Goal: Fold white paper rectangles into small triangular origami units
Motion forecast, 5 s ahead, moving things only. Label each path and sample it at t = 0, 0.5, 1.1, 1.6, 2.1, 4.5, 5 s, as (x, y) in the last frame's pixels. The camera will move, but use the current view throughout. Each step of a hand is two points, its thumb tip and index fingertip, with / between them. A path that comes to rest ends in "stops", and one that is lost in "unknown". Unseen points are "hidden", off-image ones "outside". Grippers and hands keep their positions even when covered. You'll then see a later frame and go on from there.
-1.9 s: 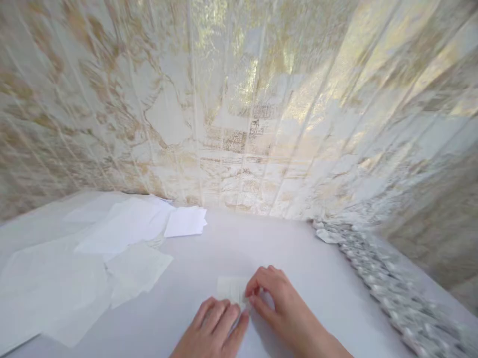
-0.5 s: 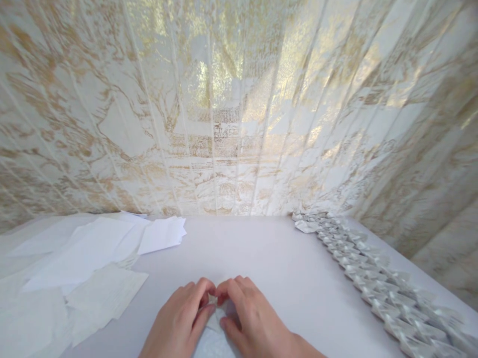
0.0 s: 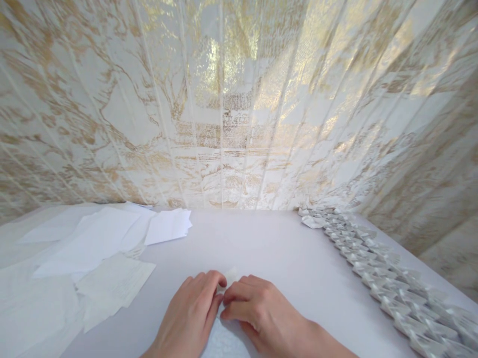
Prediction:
small white printed origami paper: (226, 290) (224, 293) (217, 296) (215, 296) (223, 302) (228, 304) (229, 304)
left hand: (215, 293)/(224, 295) (217, 292)/(226, 298) (186, 289)/(208, 275) unknown
right hand: (233, 313)/(224, 332) (238, 321)/(223, 340) (239, 323)/(227, 337) (239, 321)/(223, 332) (242, 308)/(216, 317) (236, 320)/(217, 299) (248, 321)/(218, 302)

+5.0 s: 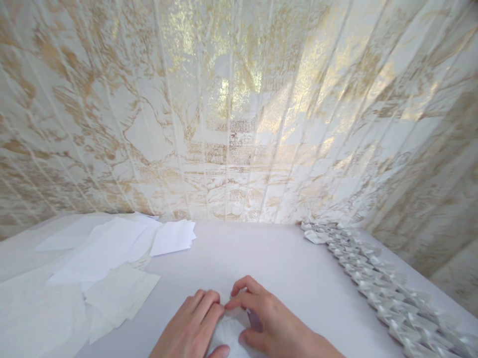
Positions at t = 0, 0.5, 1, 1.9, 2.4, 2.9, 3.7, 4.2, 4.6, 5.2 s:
small white printed origami paper: (232, 320) (231, 320) (224, 322) (227, 313) (227, 312) (224, 317) (232, 309) (224, 313) (228, 303) (227, 298)
left hand: (220, 343)/(224, 322) (223, 337)/(227, 322) (220, 333)/(223, 327) (214, 319)/(212, 331) (214, 319)/(220, 313) (209, 323)/(224, 304) (206, 331)/(234, 289) (221, 316)/(218, 314) (212, 322)/(225, 317) (213, 298)/(209, 311)
right hand: (251, 340)/(221, 317) (255, 330)/(223, 322) (235, 330)/(224, 327) (241, 311)/(246, 311) (232, 319)/(236, 309) (241, 315)/(233, 301) (255, 311)/(243, 292) (243, 316)/(241, 319) (254, 317)/(234, 309) (241, 295)/(249, 308)

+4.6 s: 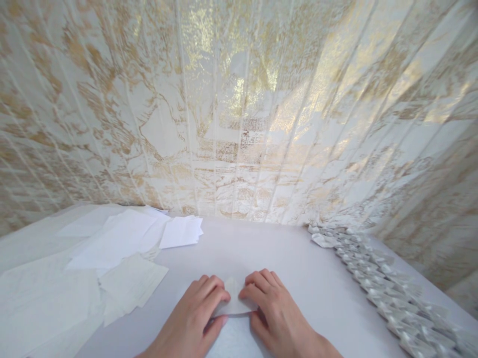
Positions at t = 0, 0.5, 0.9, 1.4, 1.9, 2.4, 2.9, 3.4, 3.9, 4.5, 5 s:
small white printed origami paper: (233, 299) (232, 294) (231, 295) (232, 295) (229, 295) (232, 296) (238, 294) (236, 302) (245, 294) (242, 298) (241, 307)
left hand: (218, 316)/(230, 312) (219, 293)/(215, 306) (217, 295)/(215, 304) (217, 294)/(216, 301) (214, 288)/(219, 297) (213, 289)/(223, 294) (223, 305)/(226, 303) (225, 300)/(229, 312) (247, 311)/(230, 271) (229, 287)/(233, 286) (236, 293)/(225, 313)
right hand: (259, 315)/(239, 305) (246, 293)/(254, 305) (251, 295)/(253, 301) (249, 294)/(250, 300) (234, 312)/(221, 309) (261, 296)/(249, 318) (273, 290)/(256, 302) (243, 306)/(237, 308) (256, 296)/(239, 293) (250, 297)/(232, 289) (251, 306)/(236, 284)

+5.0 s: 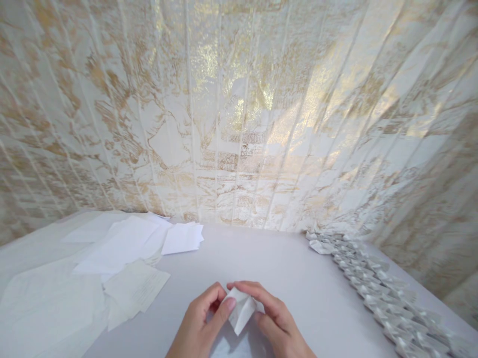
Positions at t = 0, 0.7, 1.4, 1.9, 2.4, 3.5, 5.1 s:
small white printed origami paper: (241, 310) (241, 313) (239, 302) (231, 308) (231, 307) (241, 326) (246, 323)
left hand: (236, 297)/(226, 317) (240, 303)/(226, 320) (240, 305)/(235, 314) (234, 310)/(235, 317) (236, 308)/(232, 280) (237, 317)/(235, 306) unknown
right hand: (250, 309)/(236, 287) (245, 300)/(242, 311) (243, 303)/(242, 309) (245, 304)/(243, 318) (247, 317)/(243, 321) (238, 313)/(244, 307) (251, 302)/(244, 298)

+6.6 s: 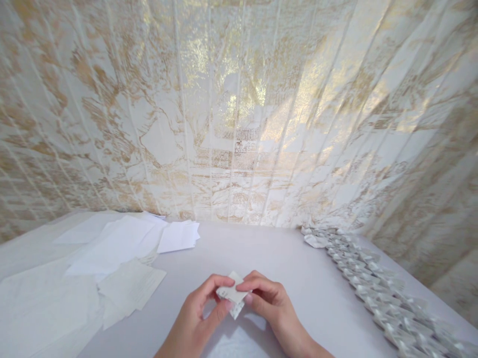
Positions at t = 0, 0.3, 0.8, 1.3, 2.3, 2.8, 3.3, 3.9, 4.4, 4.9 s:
small white printed origami paper: (235, 294) (239, 293) (239, 298) (237, 303) (235, 314) (237, 314) (243, 298) (229, 306) (230, 301) (234, 297)
left hand: (232, 297)/(232, 288) (231, 297)/(226, 304) (233, 296)/(226, 305) (232, 296)/(223, 311) (235, 297)/(220, 317) (234, 296)/(221, 321) (234, 296)/(239, 298) (233, 285)/(229, 301) (236, 289)/(238, 310) (240, 299)/(240, 310)
right hand: (245, 296)/(238, 291) (241, 302)/(236, 296) (243, 293)/(240, 302) (242, 291)/(249, 302) (236, 300)/(237, 293) (241, 294)/(234, 293) (247, 307)/(249, 308) (240, 316)/(228, 308) (236, 300)/(244, 308) (237, 298)/(242, 297)

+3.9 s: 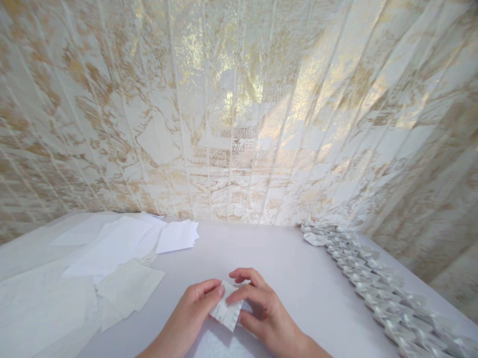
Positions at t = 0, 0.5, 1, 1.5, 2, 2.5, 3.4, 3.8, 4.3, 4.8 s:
small white printed origami paper: (228, 306) (229, 301) (233, 297) (233, 300) (235, 299) (235, 300) (231, 296) (231, 291) (232, 290) (231, 294)
left hand: (232, 285)/(228, 301) (235, 289)/(237, 309) (238, 299)/(239, 310) (237, 297)/(236, 315) (237, 297)/(238, 315) (237, 297)/(241, 318) (237, 297)/(238, 310) (237, 300)/(238, 294) (232, 296)/(230, 289) (234, 299)/(237, 296)
right hand: (239, 316)/(227, 308) (235, 300)/(243, 308) (235, 298)/(241, 297) (235, 298)/(236, 297) (236, 302)/(235, 292) (236, 296)/(233, 293) (239, 294)/(234, 289) (242, 287)/(236, 286) (235, 301)/(235, 280) (229, 314)/(234, 299)

